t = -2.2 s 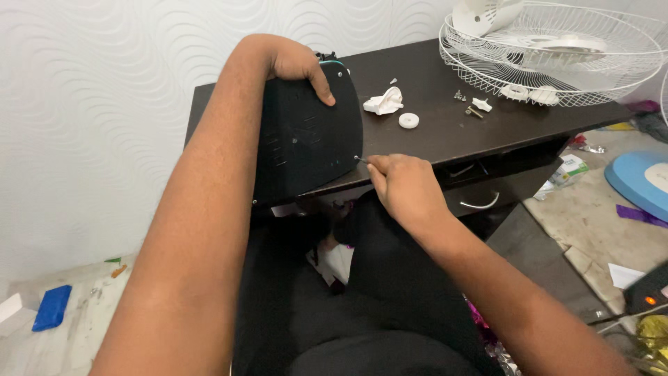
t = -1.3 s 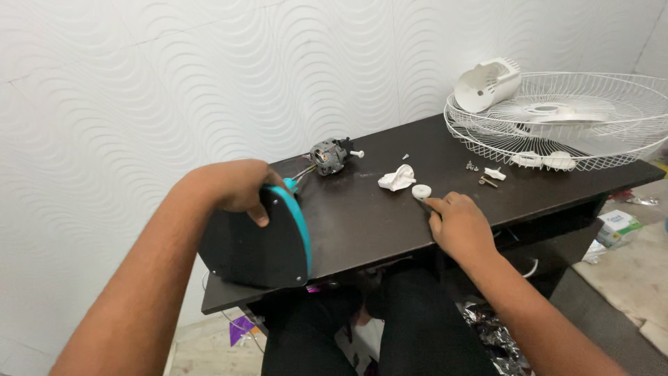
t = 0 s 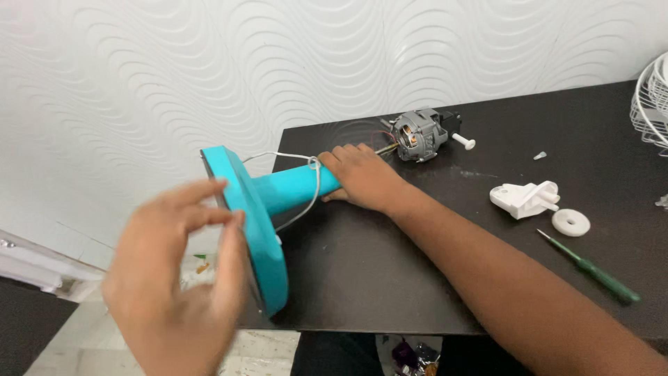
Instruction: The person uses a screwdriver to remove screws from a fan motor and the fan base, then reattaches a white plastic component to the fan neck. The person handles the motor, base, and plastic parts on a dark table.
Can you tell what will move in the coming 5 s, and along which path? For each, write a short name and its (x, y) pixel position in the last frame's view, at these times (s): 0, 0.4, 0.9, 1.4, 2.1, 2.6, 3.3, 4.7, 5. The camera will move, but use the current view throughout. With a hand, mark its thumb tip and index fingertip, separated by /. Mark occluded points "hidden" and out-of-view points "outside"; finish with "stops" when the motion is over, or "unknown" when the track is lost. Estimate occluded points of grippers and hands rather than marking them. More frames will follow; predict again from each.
turquoise fan base with neck: (263, 207) (235, 191) (228, 153) (243, 147) (236, 153) (225, 152) (231, 143) (222, 149) (218, 152)
grey fan motor: (421, 135) (421, 135) (421, 135) (399, 149) (403, 151) (401, 153) (422, 131) (411, 139) (411, 139)
white plastic neck bracket: (525, 198) (525, 198) (525, 198) (525, 198) (525, 198) (525, 198) (525, 198) (363, 130) (377, 121)
left hand: (232, 232)/(220, 228) (318, 178)/(320, 190) (307, 147)/(301, 143) (306, 150)/(295, 135) (294, 146)/(293, 139) (288, 143)/(291, 139) (294, 147)/(296, 141) (286, 150)/(289, 143) (281, 149)/(287, 142)
right hand: (325, 201)/(320, 159) (316, 191)/(317, 165) (316, 189)/(315, 147) (379, 153)/(425, 129) (401, 176)/(400, 127) (398, 171)/(401, 128) (406, 144)/(450, 112) (373, 126)/(367, 130) (384, 124)/(376, 121)

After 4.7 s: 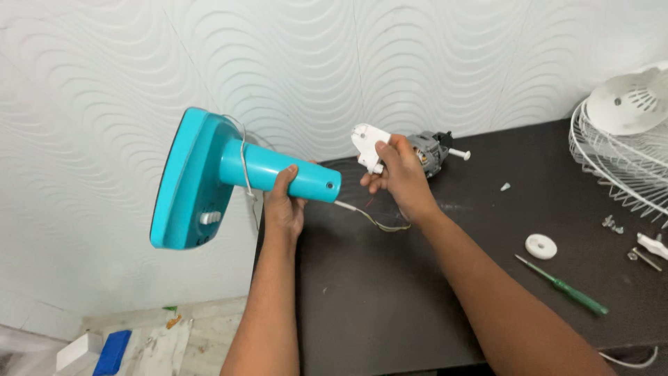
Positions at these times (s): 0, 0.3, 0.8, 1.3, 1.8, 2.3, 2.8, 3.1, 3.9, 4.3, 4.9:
turquoise fan base with neck: (224, 169) (220, 173) (219, 180) (221, 183) (224, 177) (227, 178) (227, 177) (229, 176) (241, 177) stops
white plastic neck bracket: (371, 146) (384, 138) (346, 180) (339, 186) (342, 185) (346, 184) (347, 185) (351, 183) (366, 179) stops
left hand: (292, 168)/(292, 161) (287, 168)/(289, 161) (276, 167)/(284, 163) (278, 166)/(289, 162) (286, 164)/(297, 159) (291, 164)/(298, 159) (292, 165)/(299, 161) (294, 165)/(302, 161) (312, 163)/(316, 159) stops
right hand: (381, 143)/(373, 147) (392, 140)/(382, 137) (352, 171)/(348, 167) (343, 182)/(337, 181) (346, 180)/(343, 172) (340, 206)/(351, 159) (336, 209)/(350, 161) (336, 200)/(343, 160) (337, 189)/(361, 159) (340, 187)/(363, 159) (338, 191)/(370, 145)

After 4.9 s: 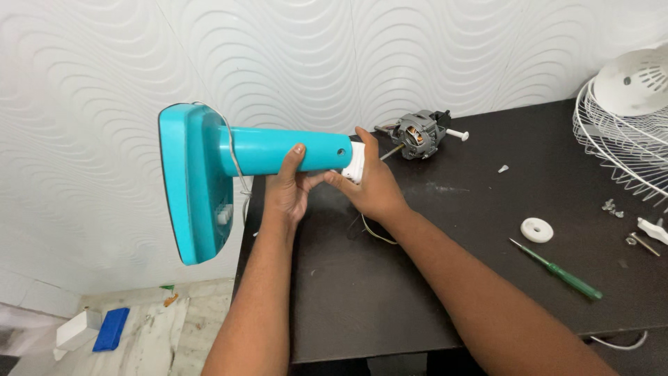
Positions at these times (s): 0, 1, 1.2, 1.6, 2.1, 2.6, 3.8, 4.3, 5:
turquoise fan base with neck: (223, 163) (232, 168) (238, 167) (238, 165) (226, 170) (228, 165) (231, 155) stops
white plastic neck bracket: (356, 162) (356, 163) (356, 166) (355, 167) (358, 169) (358, 170) (362, 178) (362, 179) (357, 175)
long metal bolt: (645, 244) (645, 244) (645, 244) (653, 236) (666, 239) (440, 92) hidden hidden hidden
right hand: (327, 175)/(362, 127) (524, 224)/(517, 221) outside (660, 249)/outside outside (451, 101)/(448, 93) (355, 162)/(345, 158) (358, 165)/(349, 158) (372, 173)/(349, 155)

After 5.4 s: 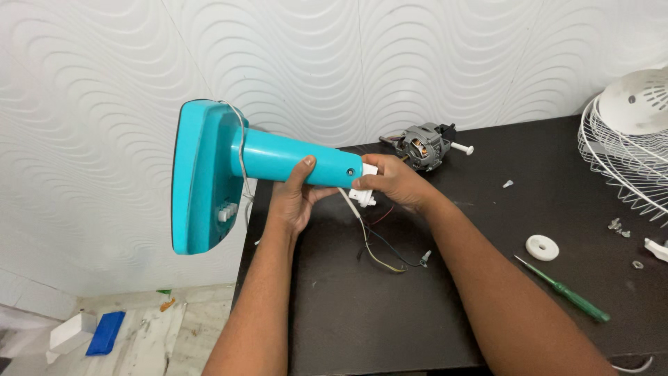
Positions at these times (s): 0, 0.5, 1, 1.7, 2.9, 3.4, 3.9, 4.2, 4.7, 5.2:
turquoise fan base with neck: (236, 161) (226, 187) (226, 187) (220, 191) (221, 176) (223, 177) (217, 177) (223, 173) (222, 178) (243, 171)
white plastic neck bracket: (365, 184) (368, 166) (367, 163) (364, 161) (355, 169) (355, 164) (351, 157) (353, 163) (355, 168) (362, 179)
left hand: (312, 158)/(315, 154) (325, 165)/(327, 153) (325, 164)/(327, 153) (321, 162)/(326, 154) (318, 169)/(318, 167) (319, 173)/(317, 167) (315, 171)/(314, 168) (317, 175)/(316, 171) (316, 175)/(316, 170) (323, 179)/(326, 170)
right hand: (355, 185)/(348, 171) (357, 164)/(348, 162) (353, 161)/(349, 167) (351, 158)/(346, 180) (350, 188)/(358, 181) (358, 184)/(366, 166) (359, 172)/(363, 154) (362, 179)/(364, 162) (353, 187)/(363, 165) (442, 166)/(444, 164)

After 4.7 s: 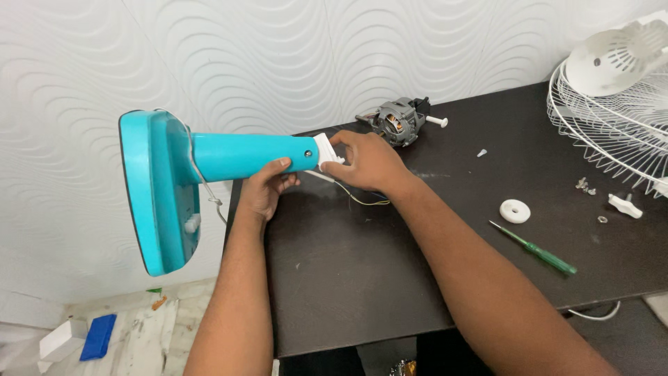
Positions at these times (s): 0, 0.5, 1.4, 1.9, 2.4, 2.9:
turquoise fan base with neck: (188, 169) (210, 161) (212, 163) (206, 157) (195, 167) (199, 166)
white plastic neck bracket: (327, 150) (335, 162) (346, 177) (335, 173) (321, 169) (319, 176)
small metal nut: (602, 218) (602, 218) (594, 213) (317, 135) (310, 149) (304, 156)
left hand: (287, 160)/(287, 155) (295, 164)/(298, 155) (305, 176)/(306, 166) (295, 172)/(296, 163) (282, 162)/(285, 155) (285, 164)/(287, 156)
right hand: (325, 169)/(335, 148) (407, 140)/(409, 138) (591, 211)/(608, 213) (323, 141)/(322, 130) (314, 155)/(315, 146) (308, 163)/(308, 154)

